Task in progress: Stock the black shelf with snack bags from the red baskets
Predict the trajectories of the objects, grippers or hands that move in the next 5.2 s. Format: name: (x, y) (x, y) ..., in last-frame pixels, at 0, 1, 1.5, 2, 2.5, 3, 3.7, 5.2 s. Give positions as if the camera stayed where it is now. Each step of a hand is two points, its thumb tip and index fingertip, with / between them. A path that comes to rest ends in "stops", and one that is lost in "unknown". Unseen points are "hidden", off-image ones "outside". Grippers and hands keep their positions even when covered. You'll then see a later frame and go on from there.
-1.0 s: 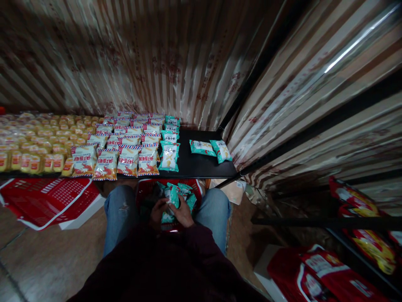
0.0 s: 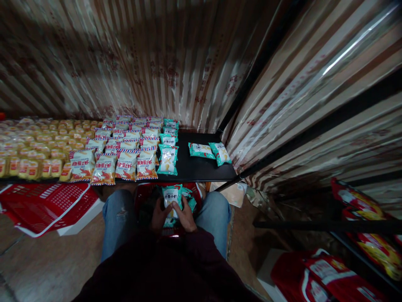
teal and white snack bag: (172, 202) (172, 167) (169, 163) (169, 162) (169, 163) (171, 164) (181, 161) (192, 143)
left hand: (173, 204)/(166, 197) (171, 173)/(164, 164) (168, 169)/(161, 162) (167, 167)/(160, 161) (168, 169)/(160, 161) (170, 171)/(163, 163) (179, 168)/(171, 159) (188, 148)/(184, 143)
right hand: (175, 203)/(178, 193) (173, 170)/(177, 162) (170, 166)/(175, 158) (169, 164)/(174, 156) (171, 165)/(174, 157) (172, 166)/(175, 160) (182, 163)/(184, 159) (193, 143)/(194, 143)

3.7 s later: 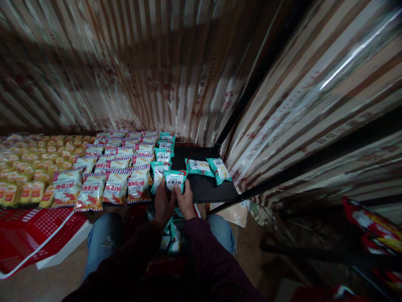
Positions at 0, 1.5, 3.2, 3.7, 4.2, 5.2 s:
teal and white snack bag: (175, 182) (188, 158) (181, 139) (184, 138) (183, 136) (183, 142)
left hand: (173, 190)/(165, 179) (184, 165)/(180, 159) unknown
right hand: (176, 185)/(179, 179) (188, 161)/(190, 160) (183, 142)/(184, 141) unknown

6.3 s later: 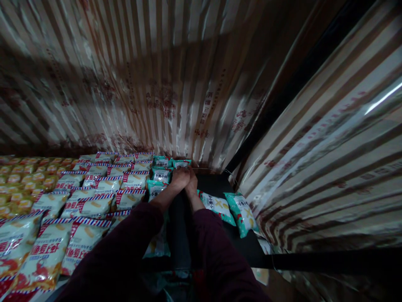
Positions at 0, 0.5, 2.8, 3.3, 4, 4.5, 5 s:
teal and white snack bag: (182, 166) (181, 166) (179, 178) stops
teal and white snack bag: (217, 207) (217, 207) (192, 239) (190, 252) (188, 269) (184, 278) (183, 289)
left hand: (186, 174)/(190, 174) (185, 174)/(188, 176) (193, 243)/(187, 225) unknown
right hand: (185, 173)/(185, 166) (184, 174)/(186, 166) (200, 231)/(201, 226) (197, 251)/(201, 241) (196, 272)/(195, 257) (196, 277)/(186, 272) outside/(186, 274)

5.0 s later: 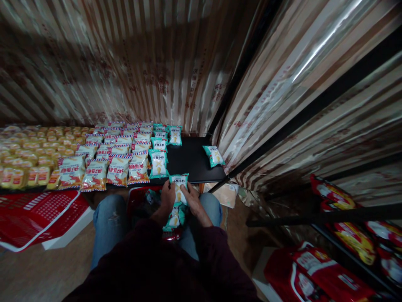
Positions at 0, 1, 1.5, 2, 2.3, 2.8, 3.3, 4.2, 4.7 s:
teal and white snack bag: (180, 189) (181, 192) (177, 194) (176, 194) (176, 195) (176, 191) (178, 190) (184, 185) (185, 180)
left hand: (172, 183)/(173, 181) (175, 189)/(176, 187) (176, 189)/(180, 191) stops
right hand: (182, 186)/(181, 179) (186, 187)/(184, 181) (183, 190)/(182, 185) (183, 189)/(179, 189) (187, 189)/(181, 190) (187, 190)/(186, 187) (186, 191)/(185, 186) (185, 192)/(187, 183) (190, 187)/(188, 180)

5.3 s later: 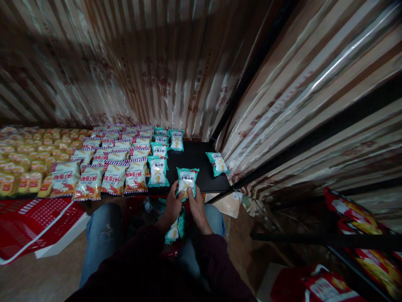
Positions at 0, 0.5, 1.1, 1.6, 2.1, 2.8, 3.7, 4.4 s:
teal and white snack bag: (187, 183) (186, 172) (184, 163) (182, 158) (181, 150) (179, 148) stops
left hand: (183, 191)/(180, 182) (183, 179)/(179, 170) (181, 170)/(176, 163) (179, 165)/(174, 159) (178, 157)/(176, 152) (178, 156)/(175, 151) (177, 156)/(175, 149) (183, 167)/(184, 161)
right hand: (190, 188)/(190, 183) (189, 176)/(189, 172) (186, 165)/(186, 164) (186, 160)/(185, 158) (183, 153)/(184, 151) (184, 148)/(187, 146) (182, 144)/(183, 142) (187, 155)/(189, 153)

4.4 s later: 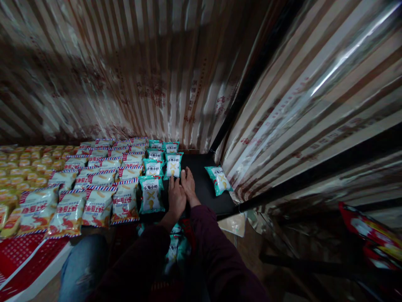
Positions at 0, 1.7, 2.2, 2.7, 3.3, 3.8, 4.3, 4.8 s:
teal and white snack bag: hidden (151, 237) (150, 240) (159, 247) (166, 245) (170, 251) (166, 254) (164, 256)
left hand: (179, 187)/(180, 179) (151, 248)/(153, 243) (151, 240)/(149, 236) (157, 251)/(153, 239) (155, 243)/(159, 240) (159, 243)/(162, 236) (161, 245)/(165, 242) (168, 251)/(163, 240)
right hand: (183, 171)/(186, 168) (154, 245)/(156, 234) (162, 243)/(162, 235) unknown

